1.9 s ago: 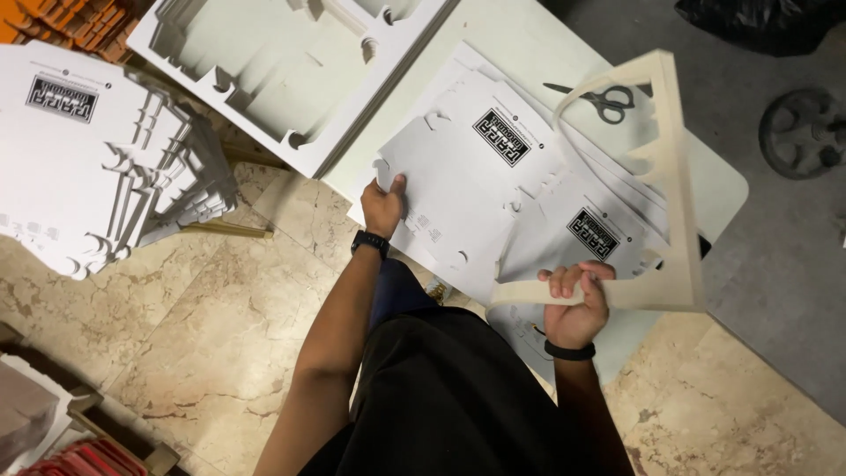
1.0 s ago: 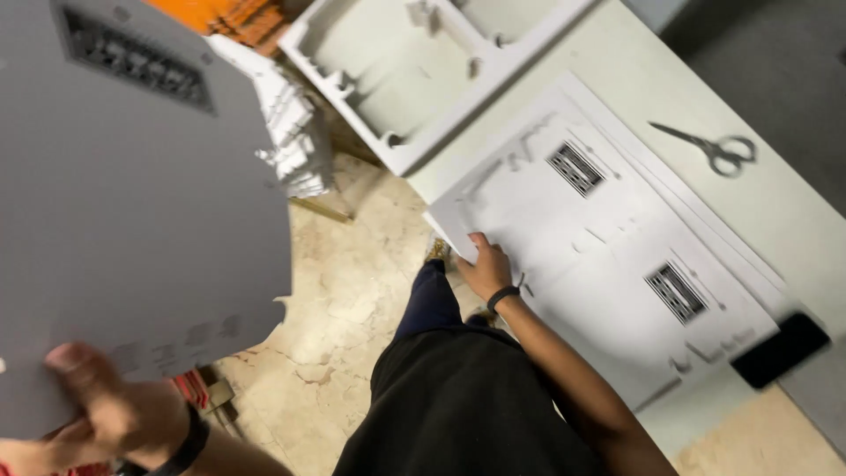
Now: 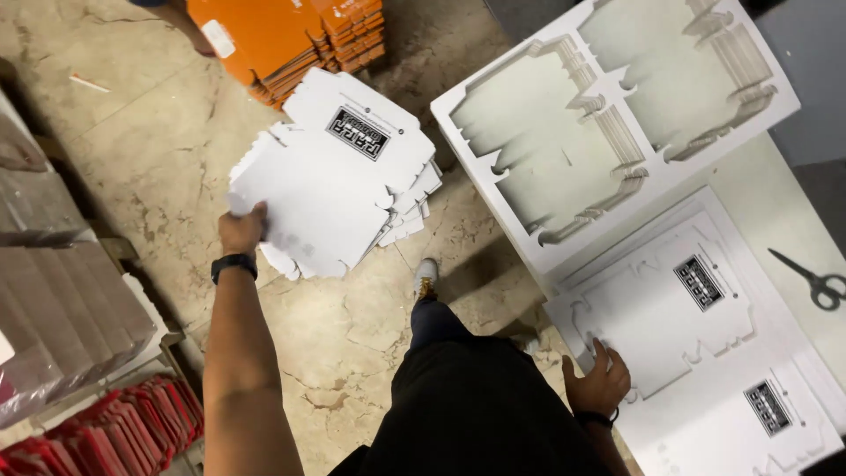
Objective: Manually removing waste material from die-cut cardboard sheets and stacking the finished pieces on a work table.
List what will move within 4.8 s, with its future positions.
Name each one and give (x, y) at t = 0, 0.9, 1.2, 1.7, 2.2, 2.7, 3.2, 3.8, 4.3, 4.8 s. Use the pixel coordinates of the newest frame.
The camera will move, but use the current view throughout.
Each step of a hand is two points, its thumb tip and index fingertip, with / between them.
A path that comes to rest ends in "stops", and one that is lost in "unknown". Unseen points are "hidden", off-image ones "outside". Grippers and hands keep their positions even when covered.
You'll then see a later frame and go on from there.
white cardboard waste frame: (701, 354) (674, 349) (671, 350) (699, 359) (710, 360) (696, 355) (689, 348) (694, 351) (698, 355) (674, 349)
left hand: (263, 204)/(256, 210) (586, 421)/(567, 400) (638, 430)/(601, 413) (672, 437)/(623, 417) (674, 441)/(655, 434) (651, 405)/(622, 408) (640, 411)/(618, 434) (650, 416)/(628, 401) (658, 421)/(638, 429) (614, 399)/(597, 406)
right hand: (566, 360)/(597, 342) outside/(733, 474) (667, 443)/(695, 425) (649, 442)/(678, 399) (643, 415)/(680, 400) (633, 416)/(672, 397) (636, 415)/(673, 398) (653, 400)/(681, 400) (644, 420)/(676, 396) (654, 408)/(663, 401)

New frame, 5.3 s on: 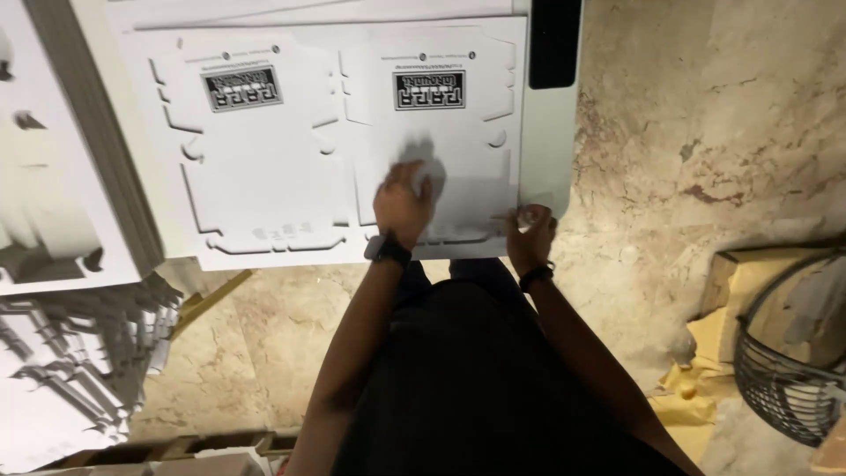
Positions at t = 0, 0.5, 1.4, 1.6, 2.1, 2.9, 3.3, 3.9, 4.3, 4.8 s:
white cardboard waste frame: (344, 143) (347, 143) (362, 139) (354, 141) (353, 144) (370, 152) (353, 144) (362, 151) (373, 157) (358, 153)
left hand: (428, 179)/(424, 162) (357, 130)/(344, 111) (369, 134)/(359, 142) (362, 121)/(349, 133) (360, 150)/(346, 138) (368, 164)/(363, 150) (352, 152)/(335, 153) (374, 160)/(361, 171) (374, 165)/(369, 181) (364, 159)/(359, 168)
right hand: (510, 214)/(530, 211) (444, 183)/(452, 171) (370, 124)/(370, 150) (369, 133)/(374, 155) (365, 154)/(378, 171) (376, 159)/(374, 167) (373, 172)/(384, 184) (368, 173)/(382, 188) (390, 183)/(392, 198) (391, 183)/(407, 190)

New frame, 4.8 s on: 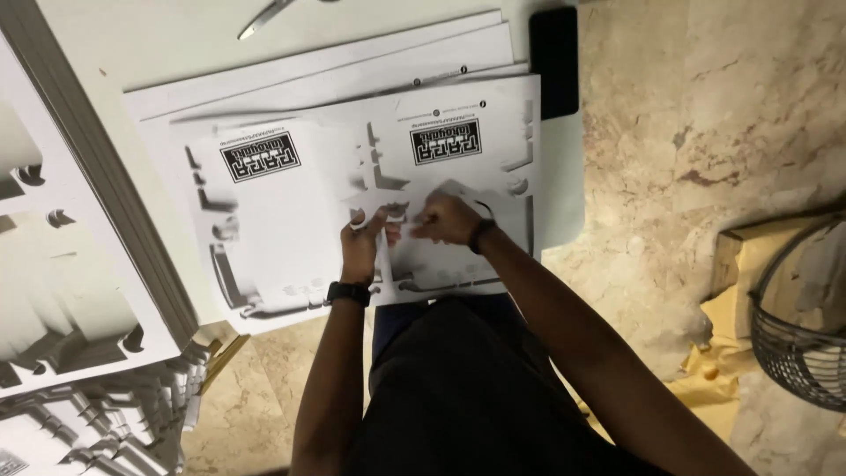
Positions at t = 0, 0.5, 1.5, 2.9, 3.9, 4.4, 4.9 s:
white cardboard waste frame: (377, 205) (375, 196) (372, 195) (373, 209) (356, 211) (356, 212) (392, 237)
left hand: (384, 210)/(378, 217) (290, 230)/(266, 215) (236, 252)/(219, 222) (218, 265)/(220, 236) (197, 277)/(178, 260) (176, 355)/(168, 292) outside
right hand: (413, 230)/(430, 235) (515, 204)/(513, 156) (524, 197)/(519, 147) (529, 250)/(544, 247) (506, 228)/(530, 223) (503, 180)/(487, 118) (518, 163)/(517, 128)

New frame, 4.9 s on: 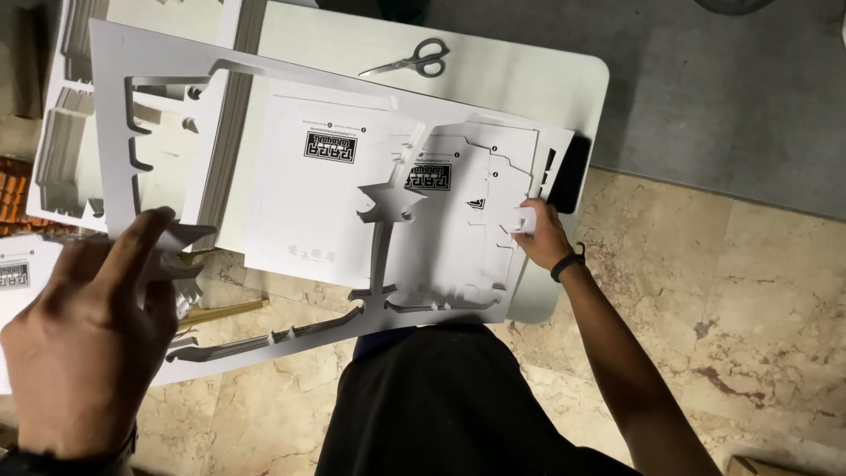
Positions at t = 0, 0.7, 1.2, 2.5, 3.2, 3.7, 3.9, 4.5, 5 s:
white cardboard waste frame: (386, 205) (383, 196) (256, 217) (147, 113) (157, 112) (178, 113) (192, 114) (171, 106) (165, 93)
left hand: (134, 270)/(162, 213) (11, 355)/outside outside outside outside (59, 223)/(42, 210) (111, 226)/(87, 221) (12, 210)/outside outside
right hand: (514, 235)/(522, 208) (582, 226)/(595, 178) (423, 172)/(404, 129) outside outside outside outside outside outside

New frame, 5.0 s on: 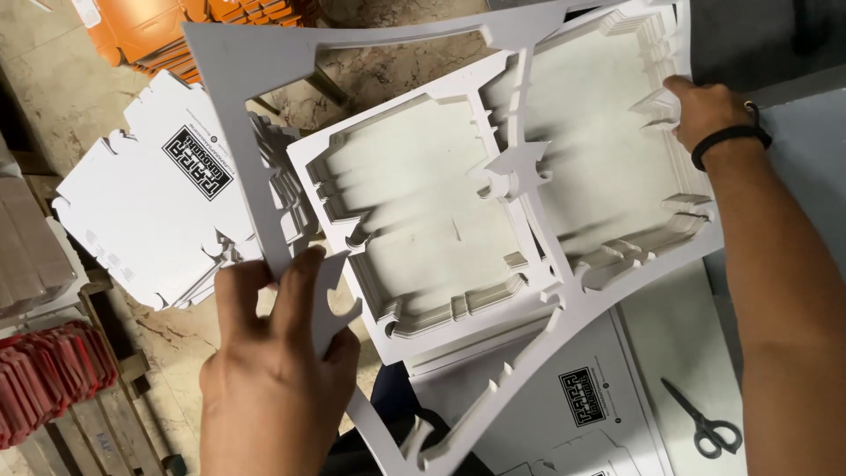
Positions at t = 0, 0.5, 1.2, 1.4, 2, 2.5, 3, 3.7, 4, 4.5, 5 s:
white cardboard waste frame: (518, 165) (501, 166) (515, 168) (509, 163) (507, 158) (522, 161) (515, 149) stops
bundle of white die-cut box blanks: outside outside outside outside outside outside outside (556, 474) outside outside outside
left hand: (332, 343)/(310, 258) (357, 254)/(335, 218) (370, 243)/(346, 227) (365, 254)/(352, 202) (362, 191)/(341, 165) (349, 131)/(323, 131) (382, 272)/(393, 244) outside/(532, 465) outside outside outside
right hand: (682, 128)/(669, 83) (692, 118)/(664, 79) (677, 129)/(674, 82) (685, 122)/(678, 62) (534, 400)/(554, 385) (398, 470)/(413, 464) outside outside outside outside outside

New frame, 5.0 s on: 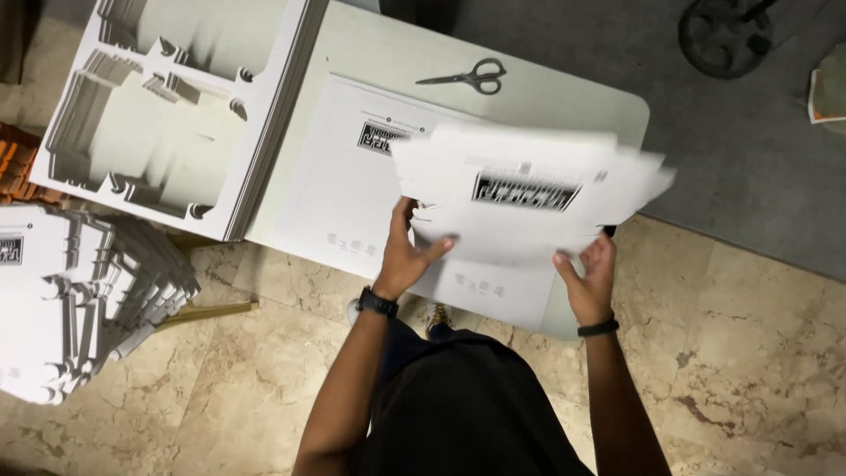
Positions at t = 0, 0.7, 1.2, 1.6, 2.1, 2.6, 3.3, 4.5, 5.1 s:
bundle of white die-cut box blanks: (522, 205) (512, 232) (341, 246) (98, 362) outside (6, 306) stops
left hand: (453, 245)/(410, 194) (450, 232)/(425, 208) (284, 320)/(289, 310) outside/(17, 475) outside outside (192, 333)/(191, 345) (378, 430)/(376, 419) (397, 373)/(393, 366)
right hand: (554, 254)/(592, 230) (536, 247)/(560, 235) (419, 260)/(422, 233) (211, 318)/(223, 322) (50, 298)/(65, 296) (152, 301)/(172, 294) (511, 279)/(530, 271) (527, 284)/(533, 279) (538, 280)/(547, 285)

